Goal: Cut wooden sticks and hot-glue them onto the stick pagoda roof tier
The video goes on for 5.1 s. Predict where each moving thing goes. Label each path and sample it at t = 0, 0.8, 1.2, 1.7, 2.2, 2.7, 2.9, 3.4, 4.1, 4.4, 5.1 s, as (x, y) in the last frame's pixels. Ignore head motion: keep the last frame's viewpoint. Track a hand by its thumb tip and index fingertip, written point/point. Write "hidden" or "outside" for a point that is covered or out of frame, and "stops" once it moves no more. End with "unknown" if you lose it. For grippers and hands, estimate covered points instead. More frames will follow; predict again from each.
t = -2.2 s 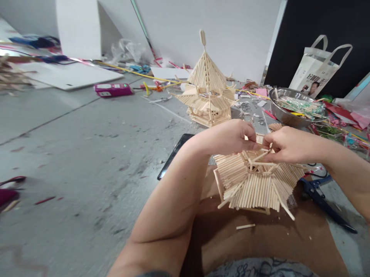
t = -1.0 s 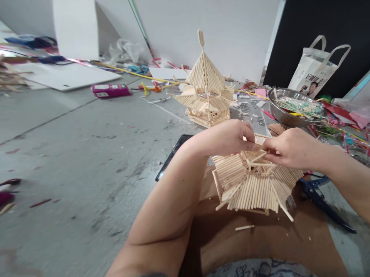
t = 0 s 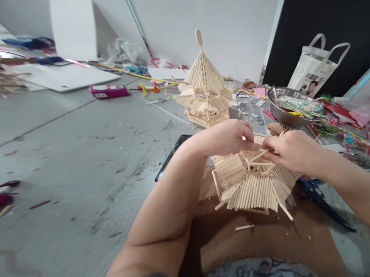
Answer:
short wooden stick: (245, 227) (245, 227) (245, 227) (245, 227) (245, 227) (245, 227) (245, 227) (245, 227) (245, 227) (257, 212) (306, 151)
left hand: (257, 147)/(250, 153) (257, 147)/(249, 153) (257, 147)/(249, 152) (257, 145)/(249, 152) (256, 139)/(252, 147) (252, 132)/(251, 139) (249, 125)/(246, 131) (243, 112)/(241, 116) (249, 108)/(248, 111) (248, 109)/(246, 114) (253, 116)/(251, 121)
right hand: (265, 152)/(266, 150) (266, 152)/(267, 153) (265, 152)/(267, 153) (264, 153)/(265, 151) (263, 154)/(264, 150) (280, 149)/(271, 139) (298, 147)/(292, 138) (312, 150)/(309, 151) (265, 247)/(250, 233) (260, 243)/(254, 244) (307, 158)/(292, 146)

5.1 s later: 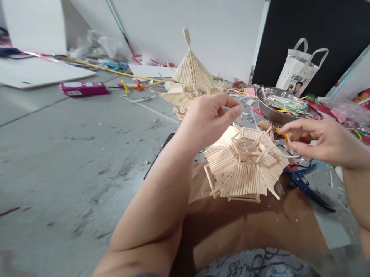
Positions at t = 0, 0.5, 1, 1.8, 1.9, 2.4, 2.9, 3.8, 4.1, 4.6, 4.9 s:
short wooden stick: (288, 141) (274, 142) (274, 137) (269, 136) (273, 136) (272, 140) (261, 139) stops
left hand: (240, 110)/(239, 115) (243, 115)/(243, 121) (244, 119)/(243, 123) (245, 120)/(244, 123) (245, 120)/(244, 123) (245, 120)/(245, 124) (245, 121)/(244, 124) (246, 121)/(244, 124) (246, 121)/(244, 124) (248, 125)/(247, 129) (255, 133)/(253, 136)
right hand: (288, 146)/(276, 137) (278, 141)/(280, 143) (275, 141)/(273, 145) (269, 141)/(268, 140) (273, 142)/(271, 140) (275, 140)/(275, 144) (264, 144)/(262, 147) (264, 144)/(265, 147) stops

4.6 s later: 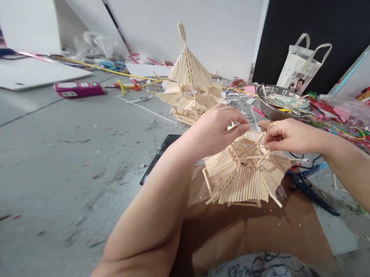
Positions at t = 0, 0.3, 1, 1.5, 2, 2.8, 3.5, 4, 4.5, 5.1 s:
short wooden stick: (261, 142) (261, 141) (265, 139) (261, 142) (260, 142) (263, 141) (260, 142) (260, 143) (260, 142) (268, 138)
left hand: (248, 127)/(247, 131) (255, 136)/(254, 139) (263, 140)/(261, 145) (254, 133)/(255, 139) (255, 139)/(256, 144) (261, 145)/(263, 149) (246, 125)/(249, 130) (248, 127)/(251, 131) (254, 133)/(259, 138) (269, 142)/(267, 147)

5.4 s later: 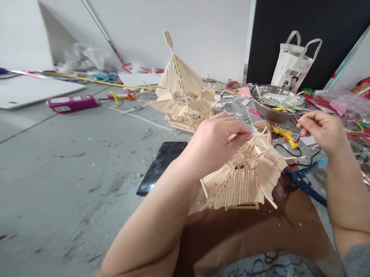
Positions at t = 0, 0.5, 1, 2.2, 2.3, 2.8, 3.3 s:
short wooden stick: (258, 135) (253, 129) (252, 123) (256, 130) stops
yellow hot glue gun: (286, 136) (284, 135) (310, 119) (307, 136) stops
left hand: (249, 134)/(250, 140) (246, 129)/(244, 137) (243, 125)/(242, 136) (249, 129)/(246, 139) stops
right hand: (295, 123)/(294, 126) (287, 138)/(288, 141) (309, 122)/(307, 127) (302, 145)/(296, 149) stops

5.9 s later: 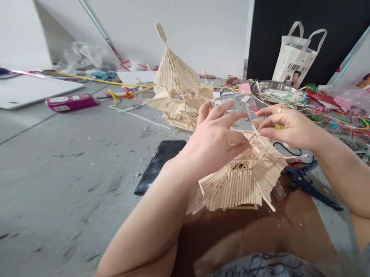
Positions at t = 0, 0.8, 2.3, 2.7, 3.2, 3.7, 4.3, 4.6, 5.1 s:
left hand: (248, 143)/(245, 149) (252, 142)/(247, 151) (239, 149)/(241, 153) (240, 148)/(241, 153) (241, 149)/(243, 152) (241, 149)/(243, 150) (249, 148)/(249, 149) (248, 147)/(249, 148) (251, 146)/(251, 149)
right hand: (259, 134)/(259, 135) (255, 150)/(257, 154) (255, 153)/(260, 156) (256, 151)/(260, 156) (255, 152)/(258, 156) (252, 153)/(256, 154) (251, 153)/(255, 157) (251, 151)/(256, 155) (257, 143)/(255, 152)

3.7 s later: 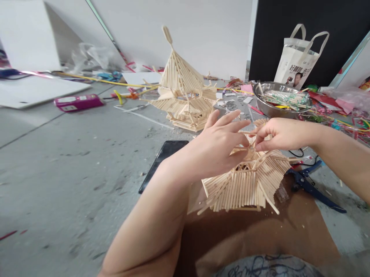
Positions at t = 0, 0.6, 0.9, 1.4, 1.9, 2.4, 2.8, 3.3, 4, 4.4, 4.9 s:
left hand: (245, 149)/(247, 151) (253, 149)/(253, 149) (252, 148)/(253, 149) (254, 146)/(254, 150) (255, 145)/(256, 150) (254, 145)/(256, 150) (254, 146)/(255, 152) (244, 138)/(246, 145) (253, 142)/(247, 153) (254, 142)/(248, 157) (255, 144)/(248, 160)
right hand: (256, 154)/(259, 155) (255, 154)/(258, 158) (254, 152)/(259, 156) (261, 144)/(258, 153) (262, 150)/(265, 154) stops

